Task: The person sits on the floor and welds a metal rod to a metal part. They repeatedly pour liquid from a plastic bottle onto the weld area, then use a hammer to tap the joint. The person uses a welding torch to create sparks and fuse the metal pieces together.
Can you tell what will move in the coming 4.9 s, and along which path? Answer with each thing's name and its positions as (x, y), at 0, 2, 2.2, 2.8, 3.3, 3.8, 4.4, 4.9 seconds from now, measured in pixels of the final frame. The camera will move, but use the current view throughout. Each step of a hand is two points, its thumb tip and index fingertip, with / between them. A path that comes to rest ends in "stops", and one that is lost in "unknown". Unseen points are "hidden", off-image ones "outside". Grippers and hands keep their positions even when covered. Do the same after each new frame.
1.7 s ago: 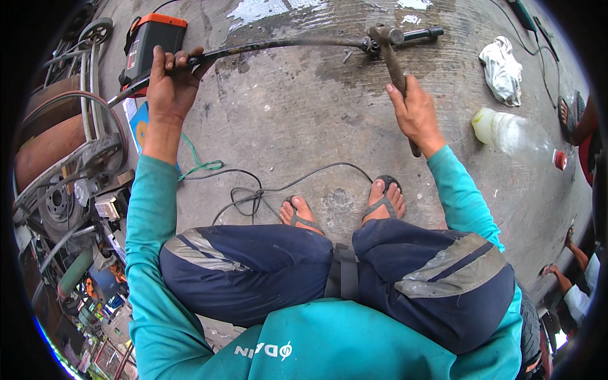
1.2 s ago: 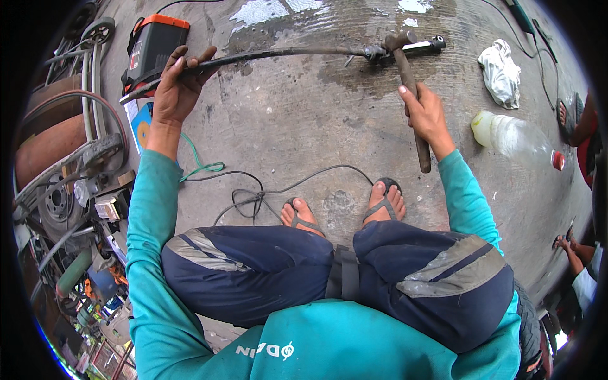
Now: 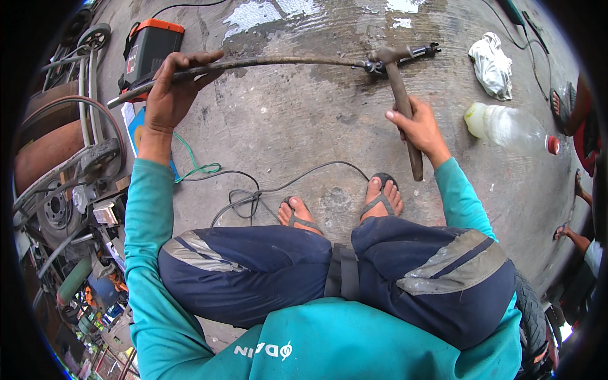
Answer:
long metal rod with universal joint: (283, 60) (133, 88) (136, 69) (196, 65) (201, 63) (237, 62) (260, 64) (265, 60)
ball-peen hammer with wooden handle: (404, 104) (391, 156) (391, 156) (391, 152) (403, 155) (422, 132) (409, 108) (414, 109)
left hand: (167, 56)/(184, 64) (168, 60)/(177, 53) (164, 51)/(172, 46) (175, 61)/(190, 62) (180, 56)/(190, 54) (179, 76)/(182, 63) (181, 80)/(183, 71) (182, 69)/(189, 64)

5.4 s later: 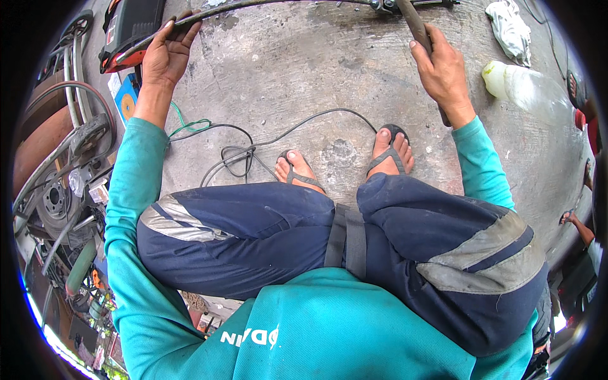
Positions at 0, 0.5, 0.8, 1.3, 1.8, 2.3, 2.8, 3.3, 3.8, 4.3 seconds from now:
long metal rod with universal joint: (255, 3) (204, 3) (208, 2) (213, 1) (217, 0) outside outside outside outside outside
ball-peen hammer with wooden handle: (425, 46) (417, 44) (426, 41) (413, 34) (418, 34) (410, 27) (409, 26) (411, 25) (412, 37) (393, 100)
left hand: (168, 23)/(176, 17) (159, 15)/(169, 12) (154, 16)/(160, 16) (156, 14)/(163, 17) (161, 17)/(170, 15) (166, 21)/(173, 23) (169, 23)/(177, 26) (172, 26)/(180, 29) (170, 25)/(182, 25) (158, 23)/(171, 19)
right hand: (414, 43)/(421, 28) (407, 41)/(415, 27) (414, 34)/(422, 21) (399, 29)/(406, 14) (404, 27)/(413, 14) (397, 24)/(406, 10) (396, 21)/(403, 9) (397, 20)/(404, 8) (392, 40)/(403, 29) (391, 111)/(387, 98)

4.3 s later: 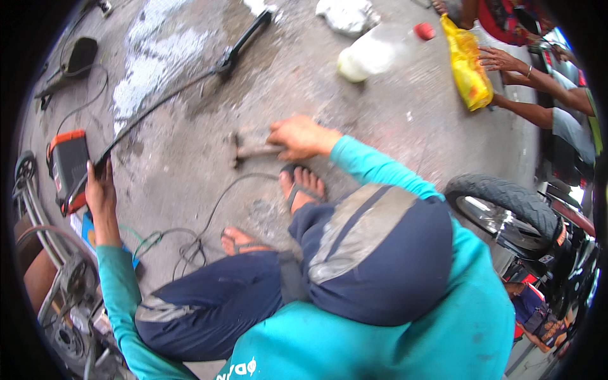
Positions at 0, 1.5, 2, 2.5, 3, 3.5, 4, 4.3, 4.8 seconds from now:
long metal rod with universal joint: (171, 95) (157, 61) (157, 46) (166, 48) (163, 74) (172, 101) stops
clear plastic bottle with red cap: (382, 51) (382, 51) (382, 51) (382, 51) (382, 51) (332, 55) (294, 77) (285, 77) (287, 77)
left hand: (88, 167)/(96, 161) (72, 76)/(81, 72) unknown

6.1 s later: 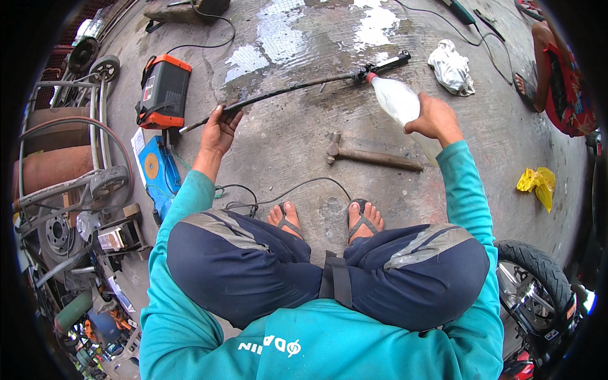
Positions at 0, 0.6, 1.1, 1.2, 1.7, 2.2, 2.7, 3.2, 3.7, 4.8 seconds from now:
long metal rod with universal joint: (295, 87) (296, 91) (297, 92) (296, 92) (296, 91) (296, 89) (284, 79) (280, 77) (273, 81) (310, 86)
clear plastic bottle with red cap: (402, 104) (404, 106) (404, 108) (404, 106) (403, 106) (417, 106) (474, 120) stops
welding ground clamp with green cable: hidden hidden hidden hidden hidden hidden (155, 223) (155, 223) (155, 223) (114, 220)
left hand: (219, 107)/(226, 105) (223, 114)/(229, 111) (223, 114)/(229, 111) (223, 114)/(229, 111) (223, 113)/(227, 110) (220, 109)/(228, 106) (225, 89)/(229, 84) (264, 76)/(260, 74) (156, 187)/(158, 188) (116, 211)/(119, 204)
right hand: (412, 131)/(423, 106) (416, 132)/(426, 106) (417, 133)/(427, 108) (416, 133)/(426, 108) (414, 132)/(425, 108) (419, 132)/(436, 105) (458, 126)/(473, 115) (369, 100)/(356, 68) (276, 94)/(269, 83) (254, 119)/(257, 110)

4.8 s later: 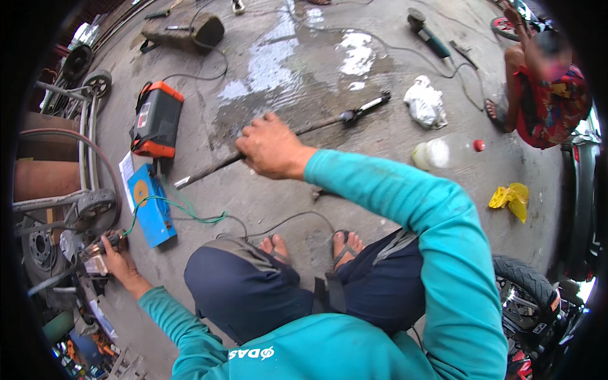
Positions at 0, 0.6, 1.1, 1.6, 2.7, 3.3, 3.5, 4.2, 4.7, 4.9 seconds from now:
long metal rod with universal joint: (299, 131) (296, 130) (291, 128) (288, 123) (288, 125) (286, 128) (285, 124) (283, 110) stops
welding ground clamp with green cable: (103, 246) (65, 245) (80, 208) (159, 174) (181, 163) (179, 164) (175, 160) (156, 114) (168, 119) (169, 113)
black welding electrode holder: hidden hidden hidden hidden hidden hidden hidden (420, 276) (464, 267) (484, 262)
left hand: (106, 237)/(109, 231) (72, 223)/(68, 225) (102, 200)/(77, 200) (172, 193)/(142, 172) (200, 185)/(172, 163) (189, 189)/(169, 174) (215, 152)/(218, 141) (193, 90)/(200, 102) (205, 89)/(213, 105) (206, 85)/(214, 103)
right hand: (248, 160)/(250, 151) (250, 151)/(254, 141) (249, 149)/(254, 140) (245, 138)/(251, 128) (248, 140)/(250, 132) (243, 141)/(246, 131) (240, 141)/(245, 129) (409, 292)/(412, 296) (432, 276)/(436, 276) (468, 259)/(475, 251)

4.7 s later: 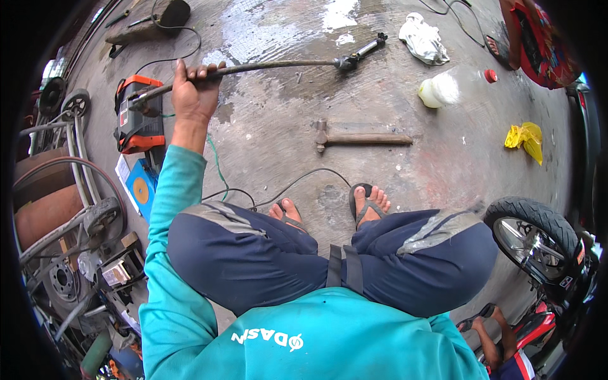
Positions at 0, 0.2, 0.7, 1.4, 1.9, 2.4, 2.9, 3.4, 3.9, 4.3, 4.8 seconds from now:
long metal rod with universal joint: (266, 65) (266, 63) (270, 75) (276, 77) (278, 77) (275, 79) stops
welding ground clamp with green cable: (144, 104) (144, 98) (143, 106) (146, 120) (146, 118) (147, 124) (149, 128) stops
black welding electrode holder: (490, 210) (509, 204) (475, 129) (425, 101) (420, 93) (420, 91) (423, 87) (430, 71) (421, 82) (421, 81) (418, 86)
left hand: (177, 64)/(189, 76) (177, 59)/(188, 74) (186, 74)/(196, 97) (183, 88)/(196, 106) (185, 89)/(197, 108) (184, 93)/(198, 110) (186, 96)/(200, 114) stops
right hand: (457, 222)/(460, 221) (493, 201)/(499, 193) (473, 160)/(481, 134) (434, 126)/(437, 96) (431, 119)/(434, 88) (432, 119)/(434, 87) (437, 112)/(437, 81) (440, 102)/(439, 72) (435, 103)/(434, 75) (433, 104)/(433, 78) (433, 112)/(432, 80)

